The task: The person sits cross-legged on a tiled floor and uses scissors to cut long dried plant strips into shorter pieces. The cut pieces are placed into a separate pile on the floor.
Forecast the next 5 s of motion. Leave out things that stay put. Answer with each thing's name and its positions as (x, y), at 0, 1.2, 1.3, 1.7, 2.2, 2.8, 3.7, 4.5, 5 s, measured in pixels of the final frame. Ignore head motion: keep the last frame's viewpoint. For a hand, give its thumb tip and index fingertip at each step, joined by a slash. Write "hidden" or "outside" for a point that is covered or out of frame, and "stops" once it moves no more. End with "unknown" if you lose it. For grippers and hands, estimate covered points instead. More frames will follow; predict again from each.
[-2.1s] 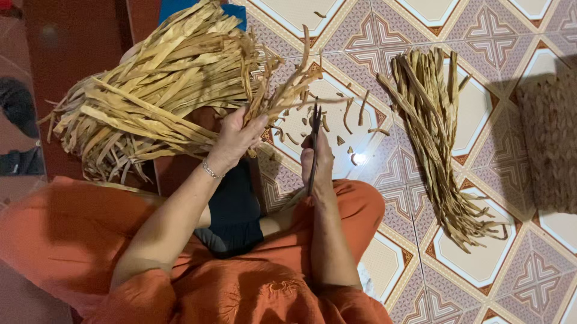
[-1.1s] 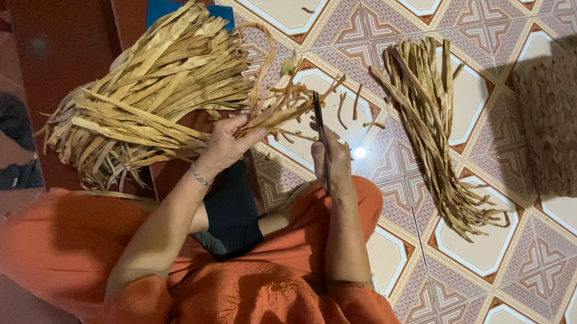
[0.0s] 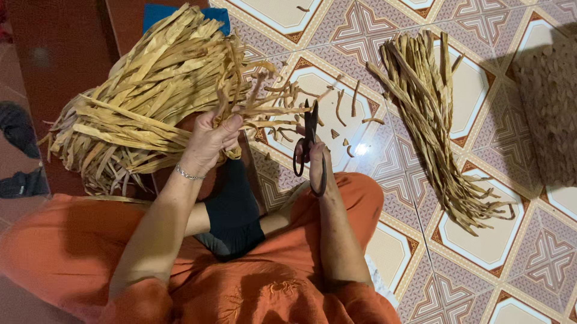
black metal scissors: (310, 140) (312, 152) (316, 152) (297, 157) (304, 157) (299, 156) (298, 155) (301, 148) (304, 146)
bunch of dried plant strips: (231, 117) (236, 120) (238, 118) (247, 124) (251, 128) (248, 125) (254, 124) (255, 124) (245, 120)
left hand: (237, 119)/(239, 120) (239, 107)/(234, 127) (239, 107)/(238, 123) (253, 117)/(244, 135) (263, 127)/(263, 131) (260, 124)/(259, 125) (267, 124)/(269, 124) (275, 130)/(273, 124) (261, 122)/(262, 117)
right hand: (323, 140)/(299, 127) (318, 151)/(299, 146) (322, 156)/(303, 141) (305, 157)/(286, 143) (317, 152)/(290, 146) (308, 157)/(287, 146) (306, 156)/(286, 143) (313, 150)/(289, 138) (315, 145)/(290, 140)

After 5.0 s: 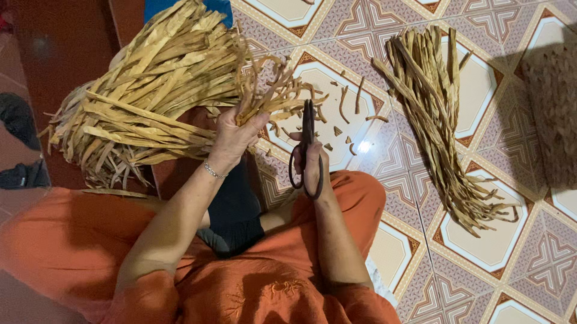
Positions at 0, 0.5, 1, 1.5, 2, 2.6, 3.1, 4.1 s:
black metal scissors: (307, 142) (311, 139) (324, 139) (324, 137) (323, 130) (322, 145) (334, 129) (346, 126)
bunch of dried plant strips: (248, 115) (247, 116) (255, 114) (263, 118) (264, 120) (262, 126) (263, 123) (233, 103)
left hand: (264, 118)/(265, 113) (262, 121)/(263, 118) (275, 120)/(272, 117) (284, 129)/(284, 113) (284, 122)/(271, 126) (281, 128)/(289, 114) (280, 128)/(287, 116) (253, 97)/(255, 101)
right hand: (320, 142)/(293, 136) (330, 139)/(297, 126) (319, 148)/(317, 121) (312, 142)/(325, 120) (317, 131)/(318, 120) (315, 143)/(309, 133) (330, 136)/(324, 117) (378, 123)/(328, 112)

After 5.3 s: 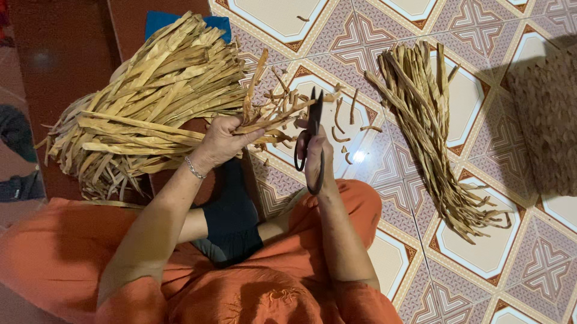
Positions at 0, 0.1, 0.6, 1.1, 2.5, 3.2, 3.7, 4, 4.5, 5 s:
black metal scissors: (312, 135) (320, 132) (347, 133) (313, 139) (285, 145) (282, 162) stops
bunch of dried plant strips: (242, 129) (243, 129) (235, 115) (230, 116) (228, 52) (296, 106) (354, 110) (392, 154) (404, 154) (396, 146)
left hand: (260, 133)/(259, 128) (259, 134)/(259, 128) (248, 115)/(253, 115) (251, 118)/(251, 114) (244, 31)/(245, 52) (298, 142)/(292, 61) (252, 136)/(257, 122) (292, 121)/(302, 117) (342, 97)/(383, 88) (276, 140)/(279, 128)
right hand: (322, 138)/(300, 122) (330, 136)/(306, 119) (367, 132)/(333, 124) (303, 141)/(308, 119) (284, 152)/(294, 134) (308, 82)/(297, 87) (421, 93)/(405, 95) (489, 170)/(480, 172) (457, 208)/(441, 203) (427, 209)/(422, 207)

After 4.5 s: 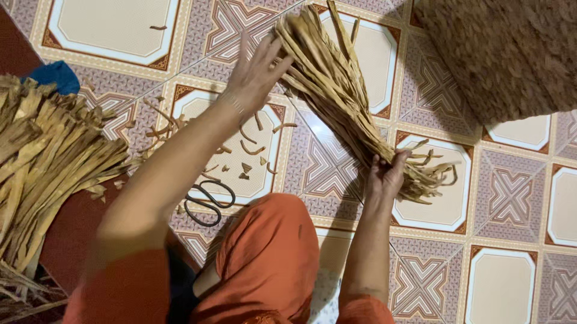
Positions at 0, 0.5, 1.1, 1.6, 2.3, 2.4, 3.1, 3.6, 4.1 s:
black metal scissors: (204, 198) (204, 198) (204, 198) (207, 162) (210, 158) (210, 153) (199, 146) (191, 153) (192, 159)
bunch of dried plant strips: hidden hidden hidden (56, 149) (25, 134) (32, 127) (74, 183) (85, 183) (112, 175)
left hand: (253, 80)/(291, 55) (204, 152)/(203, 138) (96, 145)/(82, 137) (111, 138)/(92, 129) (56, 130)/(30, 128) (56, 134)/(42, 124) (146, 156)/(123, 145) (162, 112)/(162, 109) (196, 139)/(198, 125)
right hand: (413, 150)/(399, 148) (388, 159)/(384, 158) (261, 110)/(259, 112) (226, 158)/(228, 144) (227, 153)/(238, 145) (227, 145)/(235, 137) (234, 120)/(224, 127) (222, 133)/(209, 132) (222, 141)/(210, 135)

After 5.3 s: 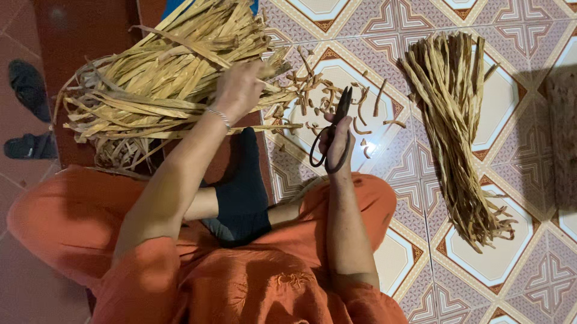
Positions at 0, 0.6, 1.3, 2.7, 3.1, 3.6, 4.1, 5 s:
black metal scissors: (335, 129) (315, 131) (326, 131) (310, 133) (315, 130) (330, 128) (313, 130) (307, 132)
bunch of dried plant strips: (203, 103) (223, 114) (225, 117) (221, 118) (224, 118) (190, 98) (207, 94) (225, 121)
left hand: (259, 76)/(264, 72) (308, 98)/(302, 98) (307, 106)/(305, 111) (306, 109)/(302, 110) (305, 112)/(298, 117) (250, 57)/(247, 57) (282, 71)/(271, 67) (300, 107)/(301, 107)
right hand: (351, 117)/(326, 117) (321, 125)/(307, 125) (332, 126)/(315, 126) (311, 128)/(304, 119) (315, 128)/(306, 129) (341, 117)/(319, 120) (315, 124)/(304, 126) (304, 126)/(305, 119)

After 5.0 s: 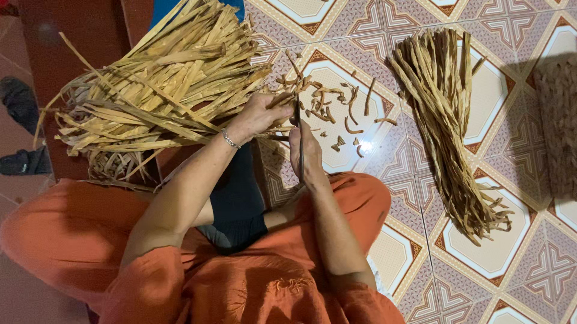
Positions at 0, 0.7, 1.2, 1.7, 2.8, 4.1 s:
black metal scissors: (298, 133) (296, 131) (350, 132) (333, 113) (311, 132) (349, 135)
bunch of dried plant strips: (216, 126) (216, 127) (216, 134) (231, 113) (223, 126) (204, 130)
left hand: (291, 109)/(292, 109) (290, 108)/(287, 112) (290, 135)/(294, 126) (301, 81)/(311, 76) (306, 103)/(301, 102) (270, 122)/(286, 113)
right hand: (296, 128)/(296, 120) (297, 130)/(291, 136) (373, 122)/(341, 121) (347, 96)/(326, 102) (315, 126)/(299, 117) (368, 124)/(337, 123)

